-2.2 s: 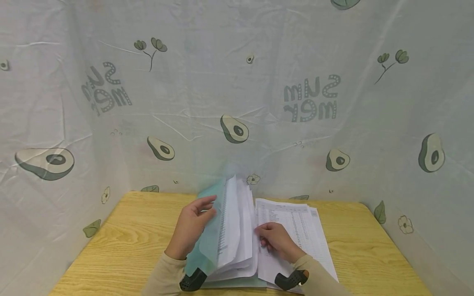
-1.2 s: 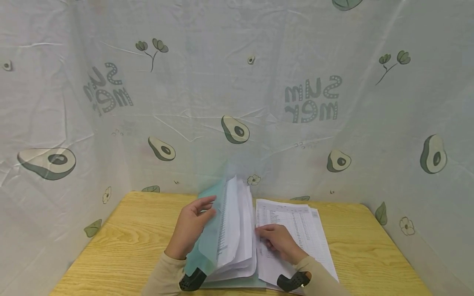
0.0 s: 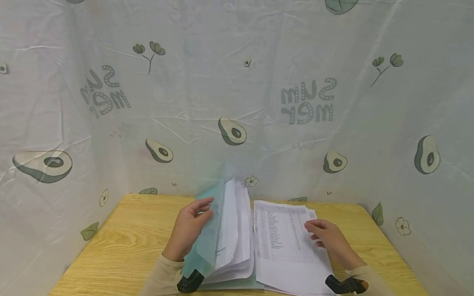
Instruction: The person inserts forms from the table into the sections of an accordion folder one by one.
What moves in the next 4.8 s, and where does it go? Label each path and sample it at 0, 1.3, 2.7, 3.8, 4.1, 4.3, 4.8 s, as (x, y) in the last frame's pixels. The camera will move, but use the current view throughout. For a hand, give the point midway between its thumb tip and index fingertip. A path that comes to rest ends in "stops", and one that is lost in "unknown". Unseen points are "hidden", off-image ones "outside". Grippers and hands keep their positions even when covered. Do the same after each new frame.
printed paper form: (287, 244) (287, 244) (290, 245) (292, 242) (292, 243) (296, 238) (304, 231)
right hand: (309, 225) (318, 236) (320, 238) (323, 235) (322, 238) (326, 235) (333, 232)

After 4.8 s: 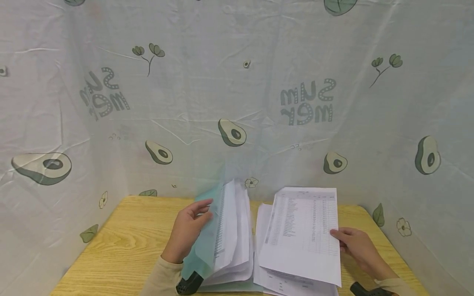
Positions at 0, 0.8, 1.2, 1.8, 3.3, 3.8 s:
left hand: (217, 206) (207, 202) (205, 202) (208, 202) stops

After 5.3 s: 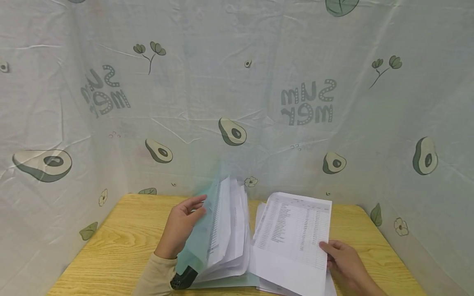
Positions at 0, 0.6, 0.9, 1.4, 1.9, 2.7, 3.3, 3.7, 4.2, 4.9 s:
printed paper form: (293, 242) (286, 242) (284, 243) (279, 245) (274, 246) (267, 243) (261, 242) (261, 242) (262, 236) (262, 235)
right hand: (323, 244) (315, 245) (313, 245) (309, 247) (304, 249) (294, 243) (285, 237) (287, 229) stops

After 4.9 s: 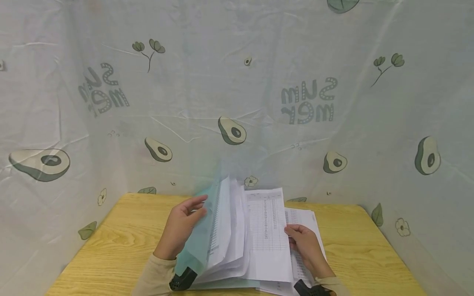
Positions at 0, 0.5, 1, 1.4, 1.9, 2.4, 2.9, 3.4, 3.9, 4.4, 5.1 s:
teal accordion folder: (213, 234) (213, 235) (215, 236) (217, 236) (215, 235) (216, 236) stops
printed paper form: (262, 235) (263, 233) (262, 236) (261, 240) (263, 242) (261, 242) stops
left hand: (211, 203) (212, 203) (214, 204) (216, 205) (213, 203) (216, 204) (217, 204) (220, 206) (223, 208) (223, 208) (219, 205)
right hand: (289, 227) (290, 229) (285, 230) (280, 231) (280, 235) (274, 237) (271, 240) (269, 242) (267, 245) (266, 245) (277, 237)

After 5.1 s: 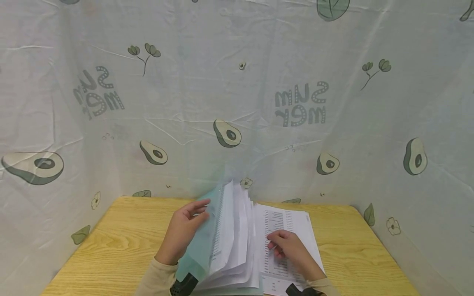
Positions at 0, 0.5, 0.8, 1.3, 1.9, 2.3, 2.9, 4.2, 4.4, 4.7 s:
printed paper form: (282, 261) (282, 261) (282, 261) (282, 261) (287, 251) (291, 252) (291, 251) (298, 250) (304, 245) (306, 229)
right hand: (272, 238) (287, 236) (306, 230) (317, 236) (311, 242) (314, 241) (319, 236) (325, 234) (327, 230) (333, 224)

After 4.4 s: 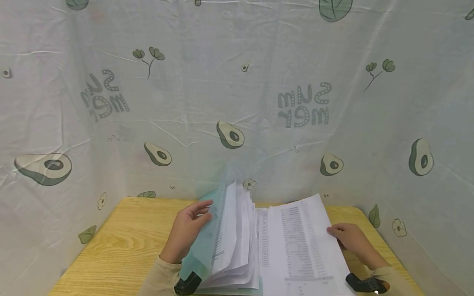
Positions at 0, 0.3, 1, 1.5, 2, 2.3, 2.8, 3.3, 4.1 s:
printed paper form: (304, 244) (304, 230) (305, 225) (308, 217) (311, 212) (309, 210) (307, 206) (289, 201) (265, 206)
right hand: (332, 232) (337, 226) (340, 220) (343, 215) (346, 211) (344, 210) (342, 206) (324, 201) (299, 201)

